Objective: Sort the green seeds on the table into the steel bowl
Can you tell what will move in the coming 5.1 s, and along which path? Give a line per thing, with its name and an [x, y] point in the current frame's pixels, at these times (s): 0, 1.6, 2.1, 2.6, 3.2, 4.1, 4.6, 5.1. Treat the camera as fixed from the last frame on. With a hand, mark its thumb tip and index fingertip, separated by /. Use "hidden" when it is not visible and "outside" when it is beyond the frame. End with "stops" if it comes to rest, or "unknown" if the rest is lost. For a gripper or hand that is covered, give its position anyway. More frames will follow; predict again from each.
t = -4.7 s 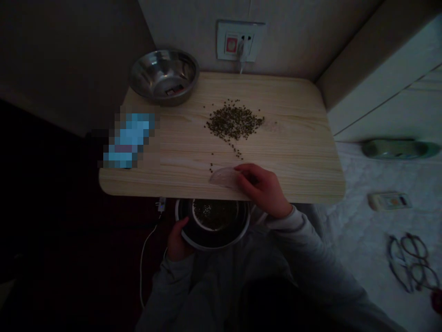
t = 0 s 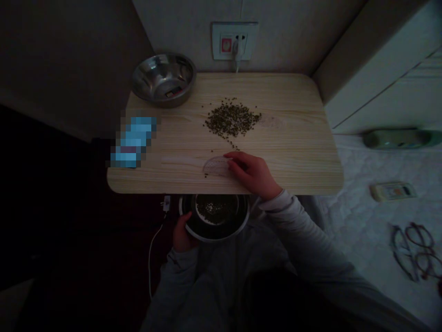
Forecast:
clear plastic protractor: [217, 166] [219, 166] [218, 176] [207, 195] [218, 167] [273, 127] [265, 125] [237, 143]
steel bowl with green seeds: [213, 213] [212, 213] [211, 213] [210, 215] [210, 215] [215, 216] [222, 216] [216, 214]
left hand: [192, 212]/[193, 210] [190, 212]/[192, 212] [189, 212]/[191, 211] [190, 213]/[192, 211] [192, 213]/[193, 213] [194, 215]/[193, 212] [201, 217]/[198, 215] [195, 213]/[195, 212]
right hand: [230, 165]/[223, 158] [233, 163]/[226, 158] [229, 170]/[222, 167] [224, 199]/[215, 194] [223, 181]/[220, 170] [289, 133]/[283, 129] [278, 130]/[275, 122] [252, 143]/[245, 133]

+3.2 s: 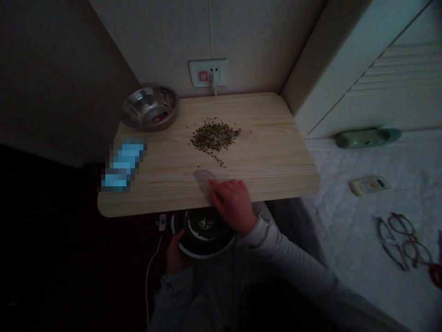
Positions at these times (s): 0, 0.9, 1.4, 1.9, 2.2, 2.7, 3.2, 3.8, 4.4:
clear plastic protractor: [206, 182] [253, 140] [245, 139] [222, 157] [218, 169] [240, 173] [233, 175] [227, 176] [228, 176]
steel bowl with green seeds: [204, 229] [209, 229] [216, 229] [210, 227] [212, 227] [217, 226] stops
left hand: [186, 229]/[187, 229] [188, 231]/[187, 228] [195, 232]/[192, 231] [189, 229]/[189, 228] [190, 229]/[189, 229] [194, 224]/[192, 229] [193, 227]/[194, 221] [195, 225]/[195, 227] [196, 226]/[195, 229]
right hand: [211, 194]/[209, 184] [268, 144]/[262, 141] [256, 142]/[254, 136] [235, 156]/[229, 148] [233, 168]/[226, 160] [256, 175]/[250, 165] [250, 179]/[244, 169] [242, 176]/[235, 169] [242, 176]/[236, 168]

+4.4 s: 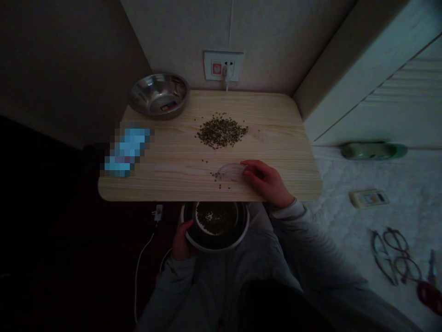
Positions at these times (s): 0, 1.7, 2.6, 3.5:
clear plastic protractor: [231, 172] [223, 191] [229, 172] [224, 185]
right hand: [246, 174]/[240, 165] [235, 187]/[227, 181] [244, 174]/[239, 165] [238, 185]/[231, 176]

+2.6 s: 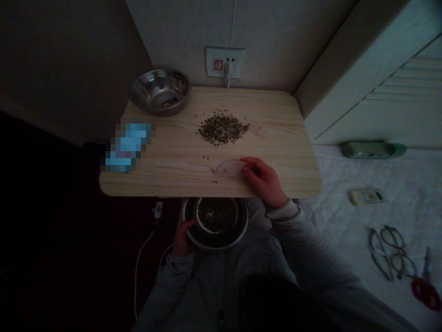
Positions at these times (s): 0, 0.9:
clear plastic protractor: [230, 169] [224, 181]
right hand: [245, 171]/[239, 162] [239, 181]/[232, 173]

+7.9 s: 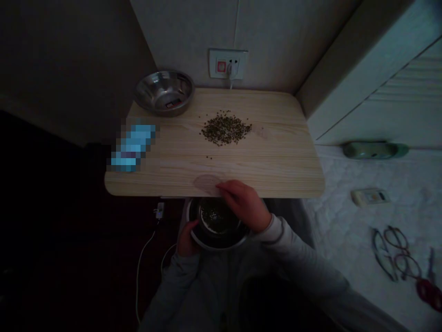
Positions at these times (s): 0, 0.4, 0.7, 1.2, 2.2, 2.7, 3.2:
clear plastic protractor: [208, 184] [223, 171] [250, 158] [281, 144] [213, 158] [200, 171] [212, 187]
steel bowl with green seeds: [218, 220] [219, 221] [219, 221] [217, 220] [204, 216] [199, 214] [204, 216]
right hand: [223, 192]/[213, 189] [231, 181]/[226, 176] [258, 168]/[253, 163] [292, 149]/[290, 142] [228, 159]/[222, 151] [214, 168]/[206, 161] [229, 185]/[221, 177]

